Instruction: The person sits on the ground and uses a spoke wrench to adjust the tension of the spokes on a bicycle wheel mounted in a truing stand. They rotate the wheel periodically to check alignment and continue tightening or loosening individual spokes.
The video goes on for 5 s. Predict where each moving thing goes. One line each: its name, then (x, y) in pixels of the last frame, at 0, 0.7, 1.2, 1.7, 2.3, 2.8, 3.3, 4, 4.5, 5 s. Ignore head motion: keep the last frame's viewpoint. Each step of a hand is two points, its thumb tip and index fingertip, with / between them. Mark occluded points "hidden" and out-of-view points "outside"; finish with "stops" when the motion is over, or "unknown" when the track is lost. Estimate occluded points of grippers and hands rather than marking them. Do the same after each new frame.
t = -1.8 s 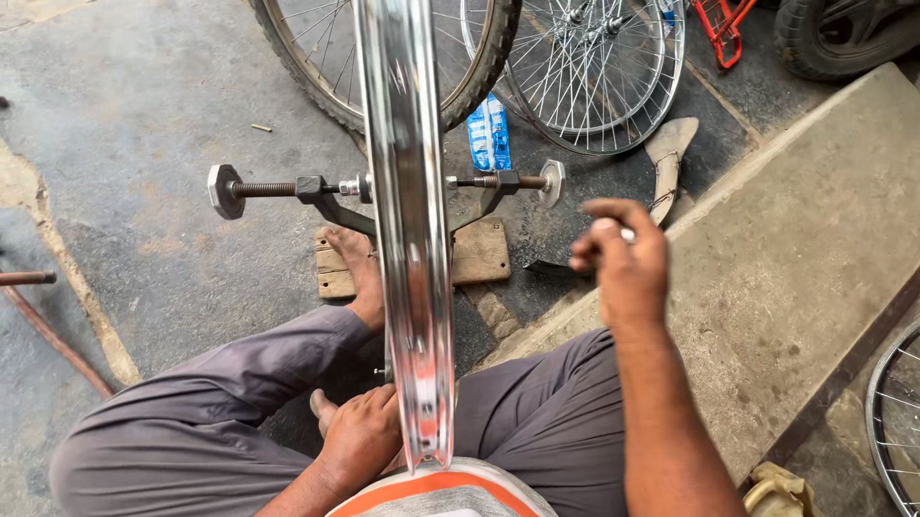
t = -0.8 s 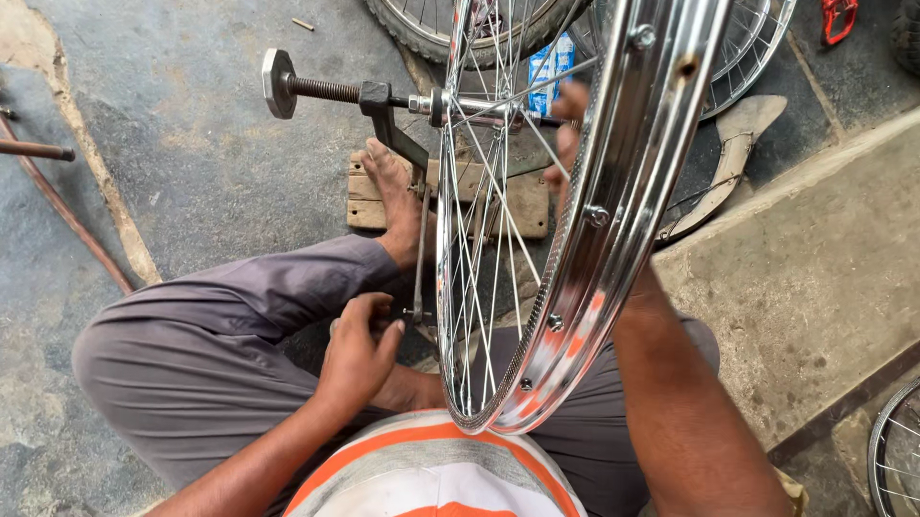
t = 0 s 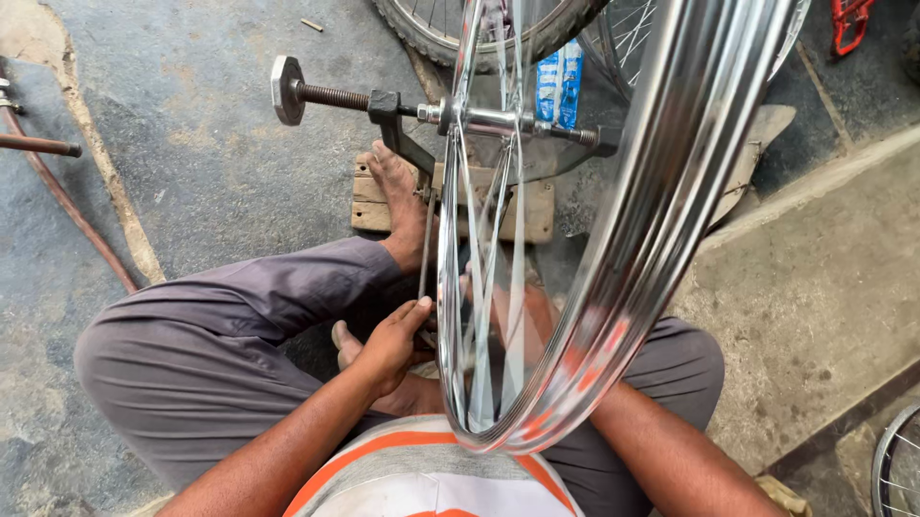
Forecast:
left hand: (423, 301)/(441, 306) (405, 313)/(405, 304) (405, 311)/(401, 309) (397, 302)/(393, 310) (323, 330)/(319, 329) (269, 308)/(262, 295) (267, 318)/(263, 305) (366, 322)/(353, 310) (399, 323)/(388, 323) (401, 308)/(394, 307)
right hand: (476, 303)/(467, 286) (491, 312)/(489, 296) (481, 319)/(478, 320) (478, 322)/(473, 320) (470, 317)/(471, 313) (470, 301)/(473, 303) (464, 289)/(470, 292) (455, 300)/(461, 298) (470, 312)/(473, 312) (469, 314)/(472, 315)

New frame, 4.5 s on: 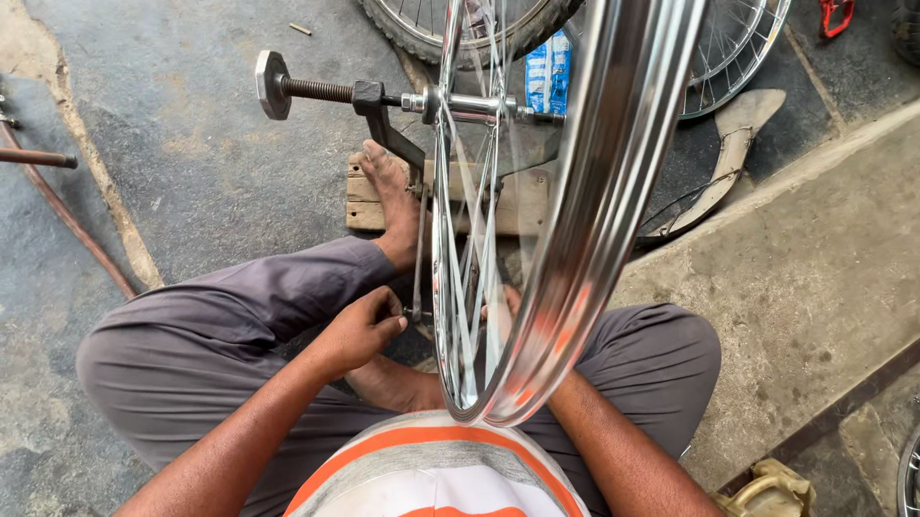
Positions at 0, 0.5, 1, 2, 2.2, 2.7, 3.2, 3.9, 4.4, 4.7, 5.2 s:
small metal spoke wrench: hidden hidden hidden (498, 308) (498, 306) (461, 310) (454, 320) (445, 320) (444, 319) (442, 335) (448, 350)
left hand: (409, 318)/(398, 318) (410, 302)/(402, 302) (399, 314)/(393, 299) (436, 385)/(433, 361) (438, 384)/(437, 359) (438, 396)/(439, 367) (435, 385)/(438, 358) (436, 385)/(436, 355) (443, 328)/(434, 304) (439, 346)/(465, 329) (455, 327)/(440, 296)
right hand: (479, 304)/(481, 305) (478, 306)/(480, 307) (482, 302)/(482, 305) (496, 301)/(489, 304) (506, 302)/(500, 295) (458, 306)/(456, 287) (456, 315)/(455, 306) (449, 329)/(454, 312) (448, 326)/(440, 316) (467, 399)/(464, 372) (458, 424)/(462, 376)

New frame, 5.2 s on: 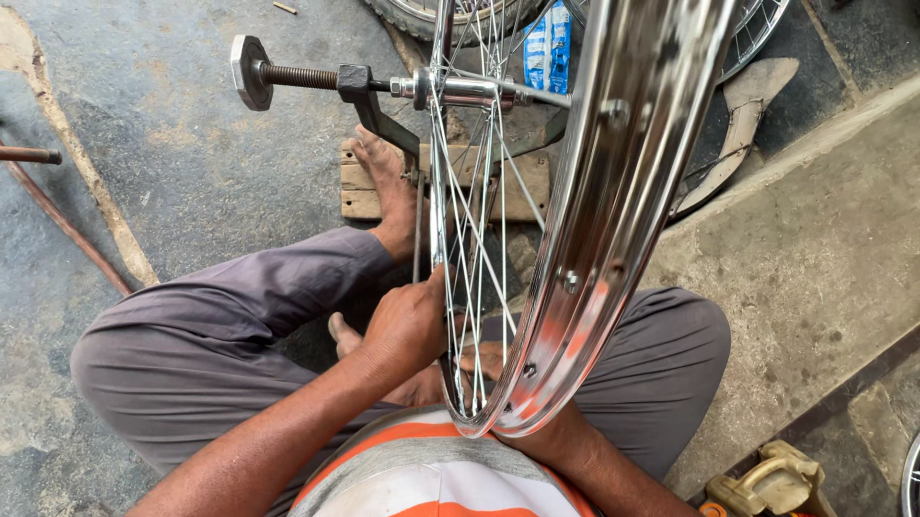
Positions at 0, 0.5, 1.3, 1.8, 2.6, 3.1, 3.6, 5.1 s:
small metal spoke wrench: (452, 341) (461, 361) (467, 319) (455, 308) (461, 301) (451, 299) (446, 312) (441, 320)
left hand: (458, 317)/(442, 285) (458, 379)/(478, 350) (437, 388)/(441, 342) (440, 394)/(445, 361) (443, 394)/(445, 365) (445, 400)/(445, 367) (442, 327)/(432, 298) (461, 333)/(448, 304)
right hand: (464, 416)/(467, 368) (483, 440)/(487, 412) (474, 312)/(473, 307) (454, 309)/(458, 292) (441, 309)/(462, 284) (451, 314)/(447, 290) (450, 322)/(438, 312) (494, 319)/(492, 295)

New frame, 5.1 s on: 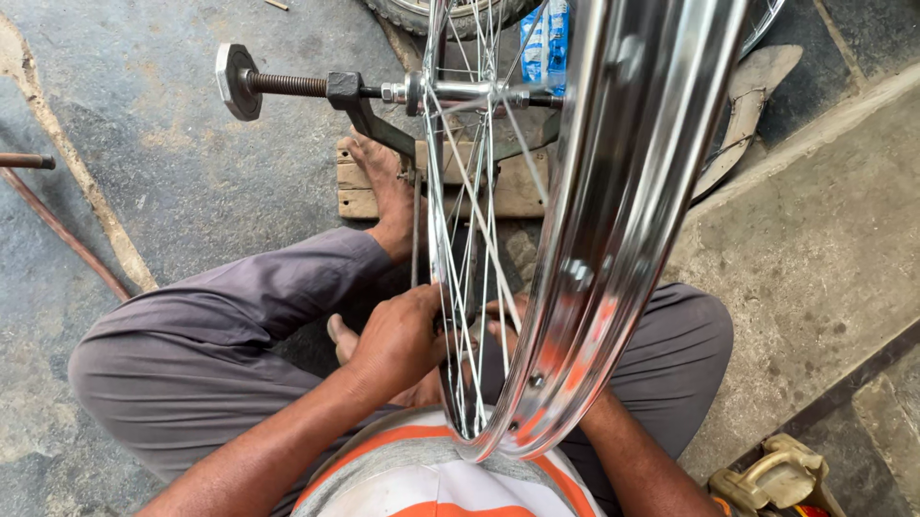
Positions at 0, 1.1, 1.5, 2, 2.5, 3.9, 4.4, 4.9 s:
small metal spoke wrench: (440, 322) (457, 300) (450, 297) (445, 309) (449, 322) (446, 329) (438, 300) (441, 300)
left hand: (461, 335)/(447, 305) (440, 386)/(439, 360) (441, 396)/(442, 369) (423, 325)/(417, 306) (453, 345)/(460, 331) (447, 334)/(462, 322) (435, 300)/(440, 283) (445, 318)/(452, 293)
right hand: (494, 319)/(491, 294) (448, 298)/(454, 277) (439, 314)/(460, 301) (449, 316)/(434, 314) (540, 335)/(539, 307) (469, 392)/(460, 362) (459, 386)/(456, 348) (466, 390)/(462, 354)

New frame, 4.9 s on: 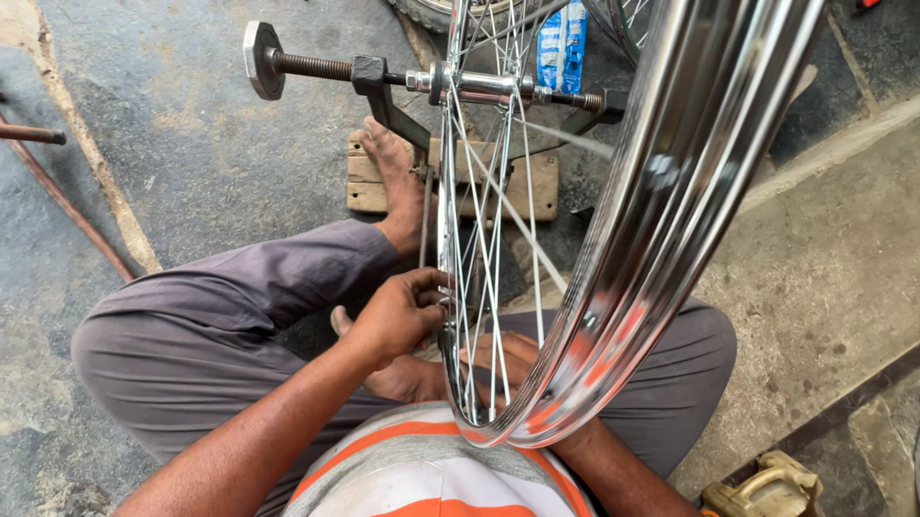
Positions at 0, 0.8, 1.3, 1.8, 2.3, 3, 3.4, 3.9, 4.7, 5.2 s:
small metal spoke wrench: (444, 297) (443, 283) (442, 286) (445, 291) (443, 291) (448, 285) (446, 300) (452, 347) (448, 325) (449, 318)
left hand: (447, 315)/(456, 291) (442, 289)/(441, 273) (452, 304)/(439, 281) (441, 302)/(452, 278) (445, 305)/(441, 278) (438, 367)/(441, 337) (439, 376)/(440, 345) (449, 418)/(445, 387) (440, 385)/(442, 351) (445, 394)/(447, 366)
right hand: (466, 387)/(464, 352) (468, 417)/(471, 377) (468, 415)/(472, 379) (472, 423)/(472, 388) (445, 305)/(453, 273) (425, 287)/(442, 273) (460, 295)/(450, 278) (467, 345)/(436, 326) (430, 314)/(423, 297) (448, 333)/(440, 310)

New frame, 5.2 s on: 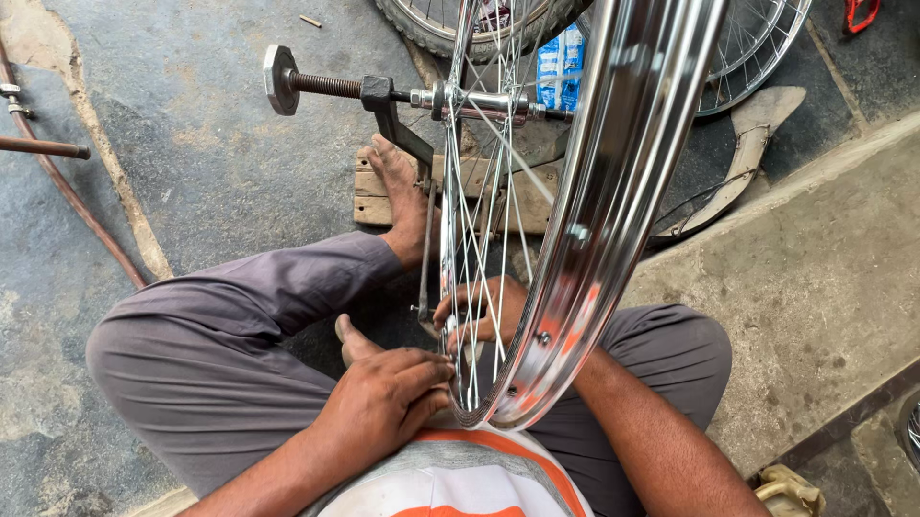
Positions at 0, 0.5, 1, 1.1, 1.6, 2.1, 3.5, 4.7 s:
small metal spoke wrench: (450, 327) (445, 299) (455, 287) (457, 293) (460, 292) (454, 293) (445, 294) (444, 289)
left hand: (445, 400)/(447, 374) (438, 376)/(442, 344) (442, 400)/(445, 367) (443, 401)/(445, 368) (443, 395)/(446, 361) (444, 401)/(446, 368) (453, 425)/(451, 388) (452, 415)/(452, 383)
right hand: (449, 342)/(441, 319) (451, 296)/(444, 281) (465, 289)/(472, 273) (458, 299)/(461, 284) (442, 302)/(472, 283) (450, 301)/(450, 280) (457, 289)/(440, 280) (433, 302)/(436, 278)

